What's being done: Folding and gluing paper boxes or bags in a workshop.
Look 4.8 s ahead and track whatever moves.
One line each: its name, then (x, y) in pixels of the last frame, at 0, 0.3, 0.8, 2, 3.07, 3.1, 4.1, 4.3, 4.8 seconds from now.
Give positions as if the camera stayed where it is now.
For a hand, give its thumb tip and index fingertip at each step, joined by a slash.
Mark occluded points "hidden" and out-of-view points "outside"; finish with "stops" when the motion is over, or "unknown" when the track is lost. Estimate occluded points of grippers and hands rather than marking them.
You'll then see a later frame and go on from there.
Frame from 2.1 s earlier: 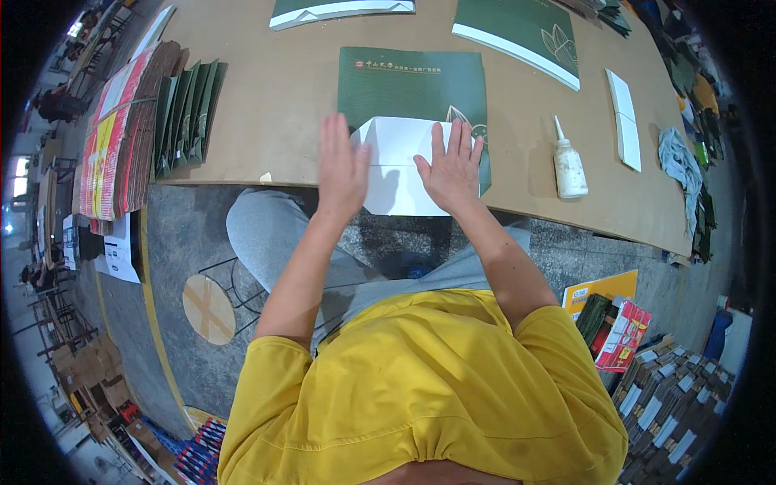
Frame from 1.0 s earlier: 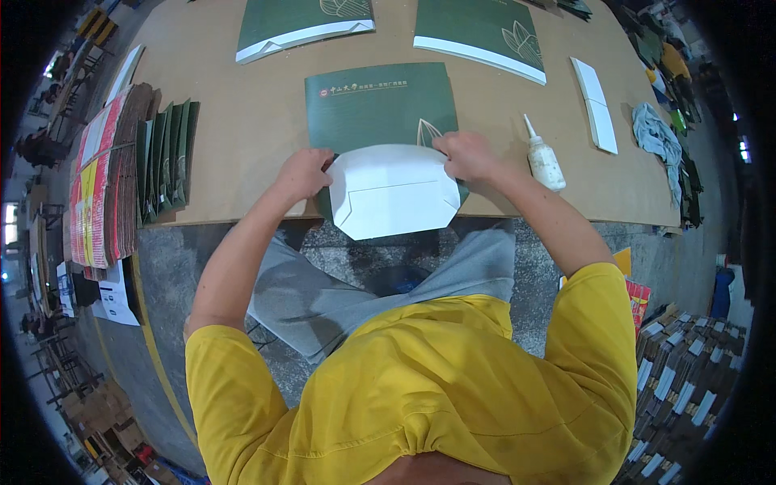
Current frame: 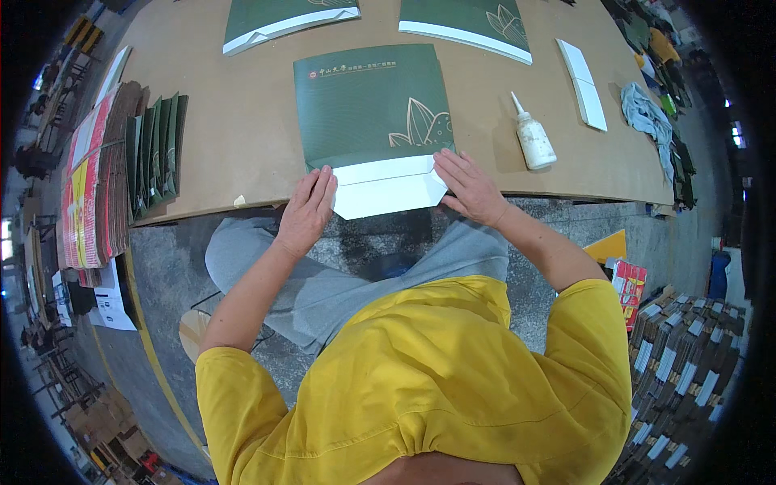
green paper bag with white bottom flaps: (373, 119) (373, 117) (375, 114) (387, 108) (383, 100) (384, 101) (381, 111) (388, 106) (382, 103)
white glue bottle: (533, 139) (533, 139) (533, 139) (450, 119) (373, 133) (379, 129) (512, 132) (463, 142) (373, 168)
left hand: (326, 206)/(332, 174) (330, 199)/(334, 175) (370, 161)/(359, 132) (334, 147)/(334, 142) (338, 146)/(336, 141) (337, 146)/(335, 141) (325, 163)/(321, 147) (336, 184)/(335, 158) (338, 188)/(338, 159)
right hand: (447, 198)/(435, 165) (445, 180)/(436, 162) (379, 149)/(390, 117) (459, 130)/(477, 93) (388, 139)/(385, 106) (391, 136)/(391, 103) (515, 139)/(540, 115) (470, 143)/(486, 109) (377, 172)/(377, 138)

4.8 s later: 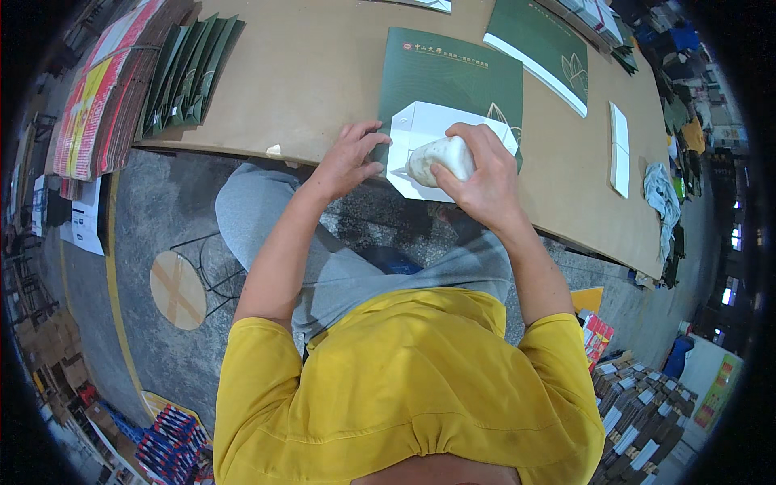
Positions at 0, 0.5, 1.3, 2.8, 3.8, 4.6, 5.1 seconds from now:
green paper bag with white bottom flaps: (450, 102) (452, 105) (452, 110) (451, 109) (452, 111) (455, 105) (392, 77)
white glue bottle: (438, 162) (456, 184) (525, 202) (567, 183) stops
left hand: (376, 168)/(387, 140) (374, 167)/(385, 138) (366, 165)/(378, 138) (363, 137)/(375, 110) (357, 178)/(380, 145) (413, 153)/(399, 133) (217, 94)/(204, 75)
right hand: (439, 167)/(452, 136) (458, 187)/(469, 157) (525, 203)/(540, 183) (566, 190)/(576, 199) (498, 202)/(500, 168) (493, 163)/(506, 145) (447, 126)/(474, 102)

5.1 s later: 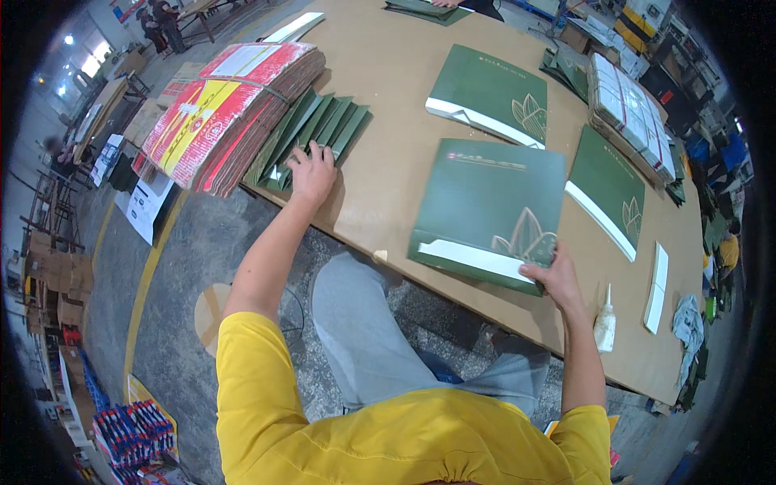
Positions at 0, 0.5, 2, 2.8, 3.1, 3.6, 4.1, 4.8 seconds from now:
green paper bag with white bottom flaps: (490, 213) (358, 133) (348, 153) stops
green paper bag with white bottom flaps: (607, 188) (607, 188) (529, 247) (497, 263) (495, 265) (537, 266) (497, 264) (498, 258)
left hand: (330, 169)/(323, 146) (322, 156)/(322, 139) (430, 190)/(431, 173) (479, 175)/(472, 168) (476, 179)/(465, 174) (502, 170)/(494, 169) (460, 189)/(457, 175) (460, 177)/(450, 186)
right hand: (523, 266)/(547, 246) (325, 176)/(347, 170) (506, 305)/(513, 300) (505, 314)/(523, 285) (534, 301)/(554, 276) (581, 297)/(606, 267) (512, 292)/(547, 263) (553, 219)/(556, 232)

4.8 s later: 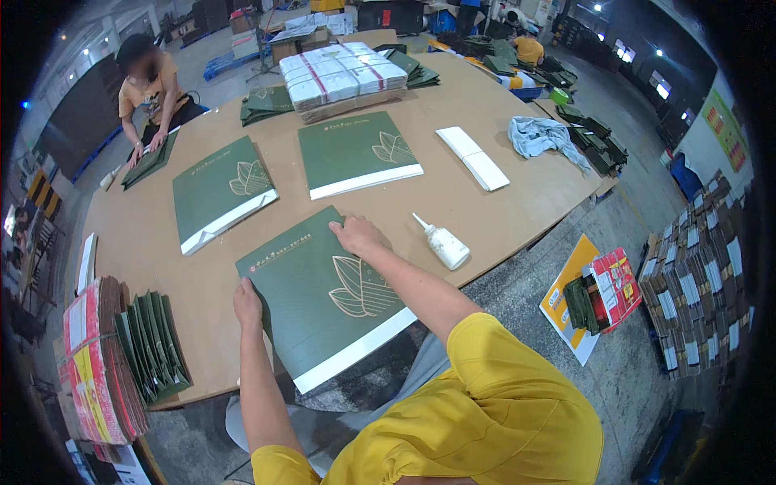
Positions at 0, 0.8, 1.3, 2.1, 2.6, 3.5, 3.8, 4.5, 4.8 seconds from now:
left hand: (245, 277)/(250, 286) (290, 276)/(264, 257) (277, 323)/(259, 307) (293, 371)/(292, 348) (289, 363)/(293, 344) (291, 369)/(292, 346) (292, 371)/(291, 346) (291, 363)/(291, 349) (288, 359)/(290, 350)
right hand: (328, 227)/(346, 228) (324, 264)/(336, 229) (348, 311)/(357, 272) (412, 298)/(395, 291) (412, 298)/(393, 291) (414, 304)/(395, 300) (417, 305)/(397, 300) (412, 298)/(399, 295) (407, 297)/(397, 293)

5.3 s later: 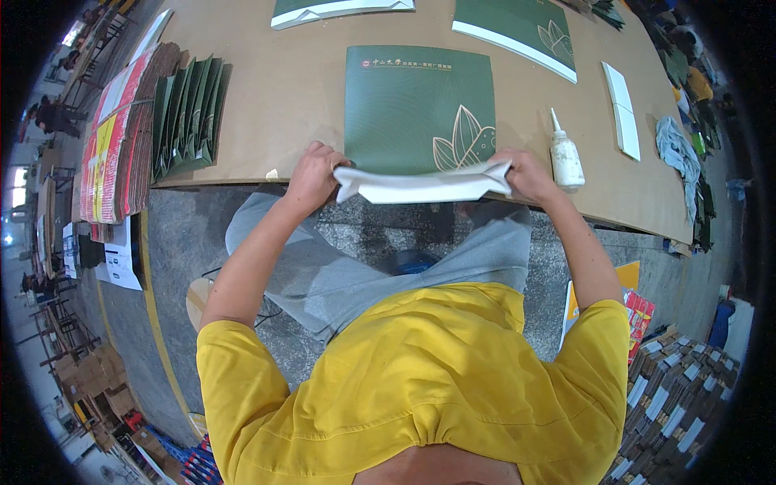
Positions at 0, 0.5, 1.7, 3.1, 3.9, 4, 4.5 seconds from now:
green paper bag with white bottom flaps: (421, 124) (421, 111) (423, 116) (418, 117) (410, 121) stops
left hand: (336, 169)/(342, 161) (333, 159)/(338, 145) (350, 147)/(349, 150) (482, 170)/(474, 166) (456, 146)/(461, 147) (448, 138)/(455, 142) (406, 130)/(411, 135)
right hand: (502, 171)/(488, 164) (509, 153)/(496, 145) (374, 176)/(367, 163) (504, 156)/(492, 165) (474, 143)/(472, 140) (470, 143)/(468, 139) (439, 158)/(444, 132)

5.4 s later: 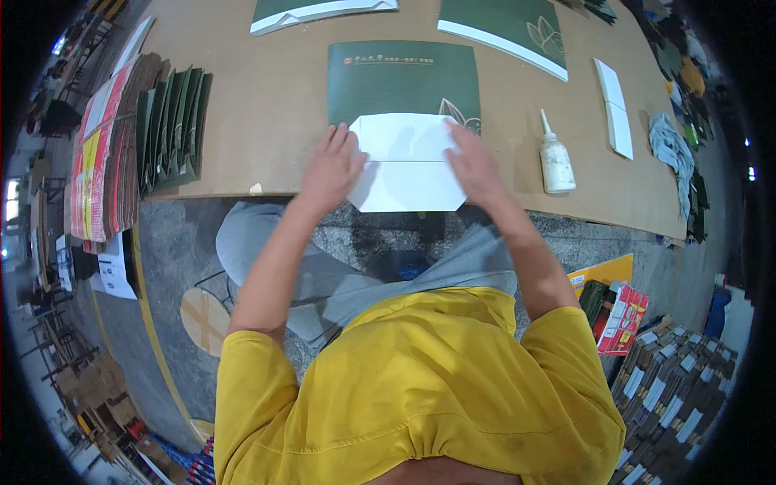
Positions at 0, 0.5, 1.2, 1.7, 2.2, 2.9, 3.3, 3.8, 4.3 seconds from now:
white glue bottle: (555, 162) (555, 162) (555, 162) (555, 162) (555, 162) (555, 162) (555, 162) (543, 158) (532, 123)
green paper bag with white bottom flaps: (405, 119) (407, 118) (406, 115) (405, 117) (408, 119) (403, 111) (406, 102) (401, 108) (409, 106)
left hand: (361, 158)/(345, 130) (344, 143)/(344, 123) (390, 144)/(391, 140) (343, 193)/(350, 161) (348, 193)/(353, 163) (392, 153)/(391, 123) (376, 143)/(377, 113) (332, 151)/(331, 140) (350, 139)/(347, 137)
right hand: (439, 160)/(441, 126) (472, 140)/(472, 128) (441, 146)/(434, 139) (456, 190)/(453, 157) (467, 195)/(459, 167) (399, 144)/(414, 112) (409, 162)/(420, 117) (528, 175)/(559, 160) (566, 138)/(553, 112)

